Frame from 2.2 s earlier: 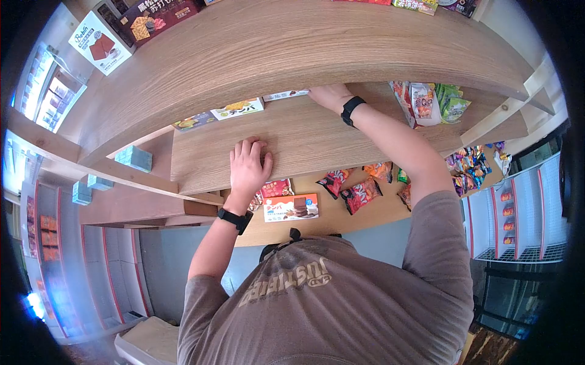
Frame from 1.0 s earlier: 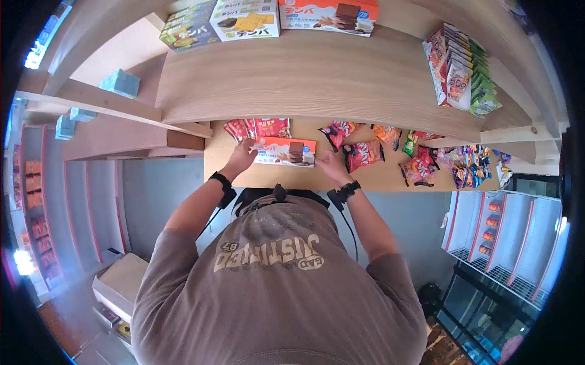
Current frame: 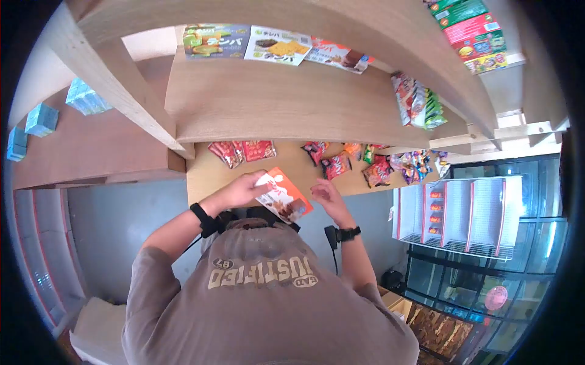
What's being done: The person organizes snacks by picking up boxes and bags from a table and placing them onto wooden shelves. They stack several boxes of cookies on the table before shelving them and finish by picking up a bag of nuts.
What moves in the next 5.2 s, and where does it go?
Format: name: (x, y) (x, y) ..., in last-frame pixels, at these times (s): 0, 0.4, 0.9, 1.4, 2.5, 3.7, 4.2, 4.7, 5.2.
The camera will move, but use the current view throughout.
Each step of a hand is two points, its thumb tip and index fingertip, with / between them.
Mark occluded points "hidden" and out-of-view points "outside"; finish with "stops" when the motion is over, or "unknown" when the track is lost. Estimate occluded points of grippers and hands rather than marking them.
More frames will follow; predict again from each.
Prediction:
orange and white chocolate wafer box: (283, 195) (322, 168) (346, 76) (333, 71) (326, 61) (338, 57) stops
left hand: (271, 188)/(273, 181) (296, 172)/(298, 155) (271, 119)/(268, 104) (276, 120)/(272, 106) (284, 119)/(283, 106) (282, 120)/(281, 108) (284, 124)/(283, 116) (294, 195)/(300, 189) (255, 262)/(250, 259)
right hand: (314, 196)/(314, 183) (348, 175)/(351, 160) (366, 76)/(371, 69) (358, 78)/(360, 70) (364, 73)/(358, 55) (305, 275)/(303, 275) (317, 256)/(313, 256) (325, 272)/(321, 271) (330, 276)/(325, 275)

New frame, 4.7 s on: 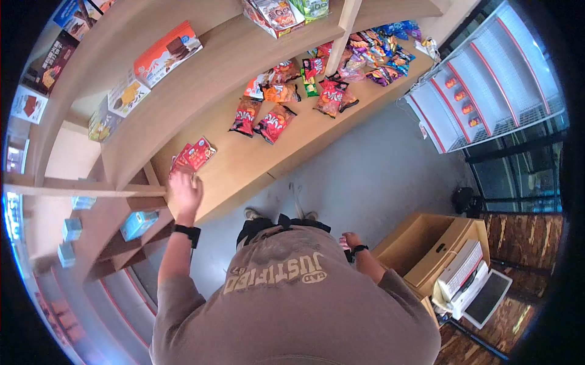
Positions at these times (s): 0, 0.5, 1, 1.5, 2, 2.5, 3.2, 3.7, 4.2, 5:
orange snack bag: (281, 92) (281, 92) (281, 92) (281, 92) (277, 96) (211, 132) (220, 138) stops
red snack bag: (274, 122) (274, 122) (274, 122) (274, 122) (274, 122) (274, 122) (276, 123) (227, 142) (193, 176) (200, 180)
left hand: (196, 179)/(193, 172) (251, 252)/(248, 251) (254, 211)/(250, 201) (270, 105)/(259, 100) (266, 98)/(261, 97) (206, 139)/(209, 137) (266, 129)/(268, 134) (218, 155)/(218, 152) (193, 190)/(194, 189) (224, 240)/(228, 243)
right hand: (343, 233)/(340, 233) (358, 234)/(355, 235) (356, 228)/(352, 229) (359, 243)/(355, 244) (361, 198)/(357, 198) (365, 188)/(362, 190) (375, 178)/(372, 181) (354, 173)/(352, 176) (298, 159)/(301, 160) (236, 87)/(240, 77)

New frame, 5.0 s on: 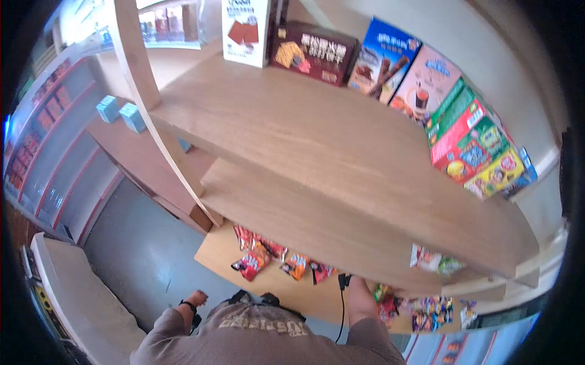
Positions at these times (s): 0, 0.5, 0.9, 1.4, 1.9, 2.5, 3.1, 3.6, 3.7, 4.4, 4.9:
orange and white chocolate wafer box: hidden hidden hidden (340, 292) (293, 332) (316, 277) (352, 239) (353, 209) (351, 206) (347, 199) (352, 191)
left hand: (208, 296)/(208, 300) (225, 290)/(223, 292) (232, 285)/(230, 283) (270, 301)/(275, 294) (283, 342)/(299, 333) (292, 291)/(298, 272) (330, 232)/(337, 223) (326, 199)/(323, 196) (327, 198)/(325, 196) (328, 201)/(323, 187) (337, 197)/(329, 175)
right hand: (348, 244)/(358, 239) (356, 267)/(366, 261) (358, 258)/(370, 254) (333, 311)/(345, 304) outside/(309, 341) (314, 323)/(334, 304) (368, 254)/(373, 240) (377, 222)/(383, 215) (377, 216)/(382, 213) (375, 207)/(382, 204) (373, 201)/(381, 191)

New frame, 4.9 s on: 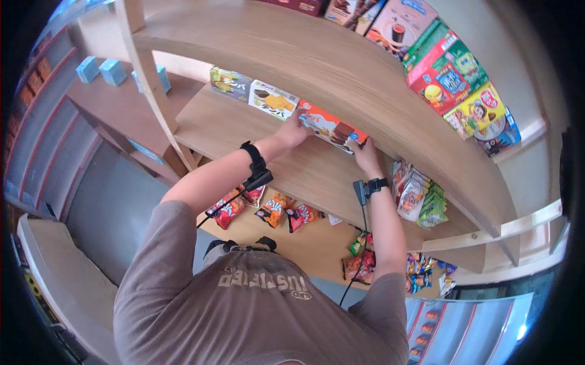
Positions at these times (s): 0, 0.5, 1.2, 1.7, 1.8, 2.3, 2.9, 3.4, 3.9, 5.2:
left hand: (313, 131)/(306, 111) (307, 129)/(304, 110) (309, 127)/(305, 110) (311, 127)/(304, 120) (311, 127)/(304, 119) (309, 124)/(305, 114) (309, 126)/(305, 113) (307, 129)/(309, 106) (307, 134)/(308, 112) (250, 148)/(249, 139)
right hand: (350, 140)/(359, 132) (353, 138)/(361, 130) (357, 133)/(356, 132) (365, 135)/(362, 133) (368, 131)/(365, 129) (362, 134)/(358, 133) (361, 135)/(355, 136) (358, 137)/(354, 136) (368, 140)/(366, 135) (330, 194)/(337, 191)

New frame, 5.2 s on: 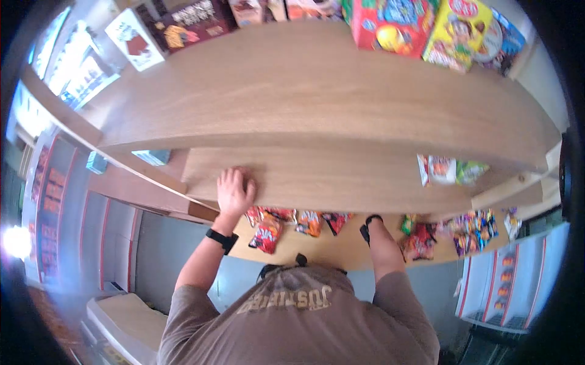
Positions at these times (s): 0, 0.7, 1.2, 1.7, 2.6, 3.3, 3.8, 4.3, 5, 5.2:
orange and white chocolate wafer box: hidden hidden hidden (379, 225) (341, 275) (333, 292) (345, 303) (342, 314) (349, 294) (356, 211)
left hand: (250, 181)/(246, 174) (248, 182)/(243, 170) (248, 184)/(244, 174) (245, 188)/(239, 181) (242, 195)/(237, 184) (314, 326)/(327, 303) (333, 337)/(345, 317) (322, 340)/(323, 324) (313, 304)/(315, 284) (280, 246)/(274, 226)
right hand: (360, 183)/(366, 177) (371, 172)/(373, 168) (387, 197)/(383, 195) (380, 232)/(375, 229) (339, 292)/(334, 279) (338, 307)/(327, 293) (347, 317)/(336, 305) (367, 319)/(370, 305) (381, 299)/(380, 289) (391, 239)/(391, 226)

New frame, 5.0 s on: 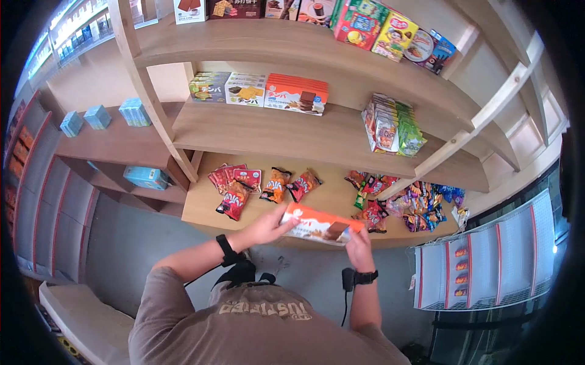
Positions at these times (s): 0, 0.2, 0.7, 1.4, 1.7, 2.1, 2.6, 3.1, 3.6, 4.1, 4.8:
orange and white chocolate wafer box: (322, 226) (323, 152) (301, 111) (297, 105) (299, 108) (300, 109) (292, 111) (292, 111) (292, 111) (292, 111) hidden
left hand: (296, 222)/(295, 206) (268, 167)/(264, 150) (254, 144)/(256, 128) (272, 117)/(279, 102) (275, 106)/(282, 95) (278, 107)/(278, 99) (266, 155)/(277, 144) (209, 213)/(208, 210) (218, 222)/(215, 218) stops
right hand: (351, 228)/(348, 219) (354, 164)/(352, 157) (319, 117)/(333, 106) (314, 114)/(331, 101) (314, 112)/(327, 104) (317, 109)/(329, 102) (325, 130)/(327, 125) (285, 227)/(287, 230) (283, 230)/(284, 236) (281, 230)/(283, 235) (278, 229)/(282, 230)

